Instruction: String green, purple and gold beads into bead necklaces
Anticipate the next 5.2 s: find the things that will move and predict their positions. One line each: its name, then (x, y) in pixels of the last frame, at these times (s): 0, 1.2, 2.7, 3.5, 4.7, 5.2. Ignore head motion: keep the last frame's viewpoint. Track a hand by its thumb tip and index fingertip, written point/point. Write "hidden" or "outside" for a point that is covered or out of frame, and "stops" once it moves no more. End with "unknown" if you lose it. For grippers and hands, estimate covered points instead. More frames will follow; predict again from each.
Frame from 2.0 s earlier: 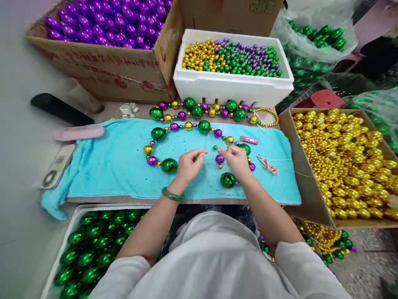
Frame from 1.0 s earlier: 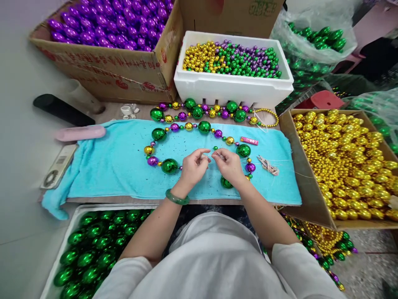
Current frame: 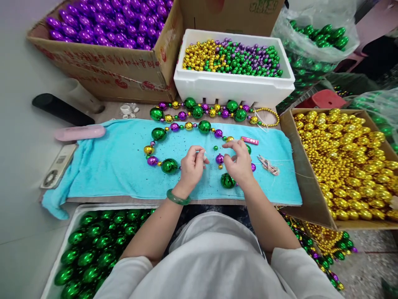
left hand: (204, 151)/(204, 153) (210, 155)/(208, 158) (210, 156)/(209, 160) (207, 157)/(208, 158) (206, 155)/(205, 156) (210, 158)/(210, 161)
right hand: (225, 156)/(221, 149) (209, 157)/(211, 158) (209, 156)/(210, 158) (209, 159)/(212, 160) (211, 157)/(210, 156) (214, 156)/(217, 161)

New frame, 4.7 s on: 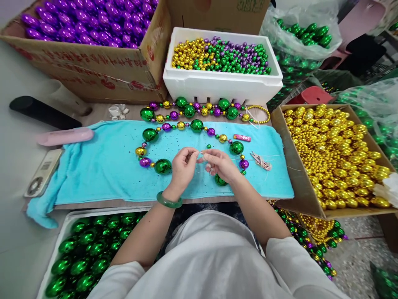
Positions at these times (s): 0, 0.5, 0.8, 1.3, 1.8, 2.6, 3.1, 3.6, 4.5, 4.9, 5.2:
green, purple and gold bead strand on thin string: (181, 125) (183, 125) (185, 126) (184, 125) (183, 125) (182, 126) (183, 126) (186, 126) (192, 126) (188, 126) (188, 125)
small thread snips: (260, 160) (260, 160) (260, 160) (260, 160) (260, 160) (260, 160) (260, 160) (260, 160) (271, 160) (240, 169) (223, 169)
left hand: (198, 153)/(198, 154) (202, 157)/(202, 159) (202, 156)/(200, 157) (205, 162)/(205, 163) (204, 163)/(196, 135) (206, 160)/(207, 159) (210, 160)/(206, 164) (213, 160)/(208, 163) (216, 160)/(211, 162) (216, 158)/(212, 160) (217, 160)/(215, 162)
right hand: (202, 154)/(202, 154) (206, 154)/(209, 159) (205, 160)/(206, 163) (209, 161)/(205, 162) (202, 161)/(200, 159) (208, 152)/(210, 154) (208, 165)/(199, 157) (210, 160)/(207, 162) (270, 161)/(272, 165) (239, 167)/(232, 166) (219, 167)/(214, 164)

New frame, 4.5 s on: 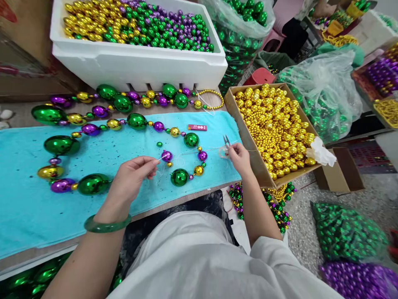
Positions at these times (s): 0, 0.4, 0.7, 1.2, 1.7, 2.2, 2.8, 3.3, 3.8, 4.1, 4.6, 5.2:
green, purple and gold bead strand on thin string: (114, 124) (105, 125) (102, 124) (102, 125) (100, 126) (101, 125) (100, 125) (99, 125) (99, 125) (101, 125) (106, 125) (111, 124)
small thread snips: (227, 146) (187, 167) (163, 173) (173, 166) (167, 166) (166, 166) (166, 170) (161, 172) (160, 171) (164, 169) (221, 155) (221, 159)
left hand: (163, 161)/(159, 164) (160, 159)/(159, 162) (160, 162)/(161, 164) (164, 162)/(165, 164) (166, 165)/(166, 167) (165, 166)/(167, 168) (162, 164)/(162, 166) (165, 168)/(166, 170) (166, 167)/(166, 170) (170, 169)/(168, 174) (159, 167)/(160, 154) (153, 164)/(151, 152)
right hand: (227, 148)/(230, 151) (190, 164)/(186, 163) (165, 169)/(163, 166) (177, 164)/(176, 161) (174, 165)/(173, 165) (175, 164)/(176, 164) (175, 169)/(174, 171) (171, 168)/(171, 172) (170, 166)/(174, 169) (160, 173)/(166, 165) (221, 155)/(222, 154) (215, 142)/(212, 142)

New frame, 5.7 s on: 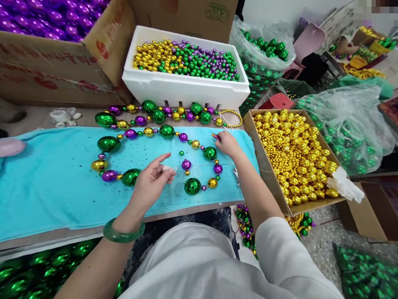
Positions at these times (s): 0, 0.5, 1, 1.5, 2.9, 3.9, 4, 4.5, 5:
green, purple and gold bead strand on thin string: (149, 131) (141, 134) (138, 135) (138, 135) (138, 134) (135, 135) stops
pink lighter: (216, 137) (187, 171) (179, 174) (180, 173) (186, 164) (186, 161) (186, 161) (180, 163) (187, 162)
left hand: (176, 169)/(170, 154) (174, 170)/(173, 155) (173, 173)/(174, 156) (174, 175)/(175, 156) (161, 170)/(168, 173) (161, 166)/(164, 168) (162, 166)/(164, 168) (166, 164)/(169, 162) (156, 161)/(157, 164)
right hand: (218, 141)/(216, 139) (189, 159)/(188, 177) (180, 162)/(187, 176) (180, 161)/(188, 176) (175, 168)/(183, 169) (174, 164)/(181, 167) (175, 162)/(182, 164) (169, 166)/(176, 169) (175, 163)/(183, 165)

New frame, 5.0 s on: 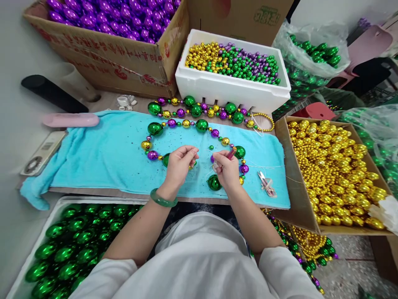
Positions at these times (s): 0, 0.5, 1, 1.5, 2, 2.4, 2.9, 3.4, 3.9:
pink lighter: (231, 153) (223, 155) (229, 154) (222, 156) (224, 154) (224, 155) (269, 158) (266, 165) (266, 165)
left hand: (198, 149)/(197, 152) (208, 156)/(207, 159) (206, 155)/(205, 157) (207, 155)/(206, 156) (207, 156)/(206, 158) (208, 158)/(206, 159) (199, 153)/(197, 156) (197, 150)/(196, 153) (199, 161)/(198, 165)
right hand: (213, 153)/(218, 157) (206, 153)/(209, 156) (212, 153)/(217, 158) (207, 156)/(210, 160) (208, 153)/(209, 151) (208, 155)/(211, 158) (259, 157)/(263, 158) (195, 161)/(194, 160) (198, 155)/(199, 158)

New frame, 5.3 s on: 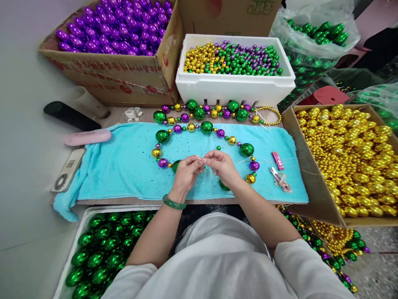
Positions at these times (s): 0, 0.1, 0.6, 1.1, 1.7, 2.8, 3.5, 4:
left hand: (204, 160)/(201, 164) (205, 160)/(200, 165) (206, 160)/(204, 161) (204, 162)/(205, 158) (205, 159)/(205, 158) (205, 159)/(208, 161) (211, 157)/(210, 160) (209, 157)/(206, 159)
right hand: (200, 159)/(205, 160) (201, 159)/(205, 161) (201, 157)/(208, 163) (206, 157)/(208, 162) (205, 157)/(207, 161) (217, 147)/(235, 157) (219, 155)/(233, 163) (239, 152)/(240, 153)

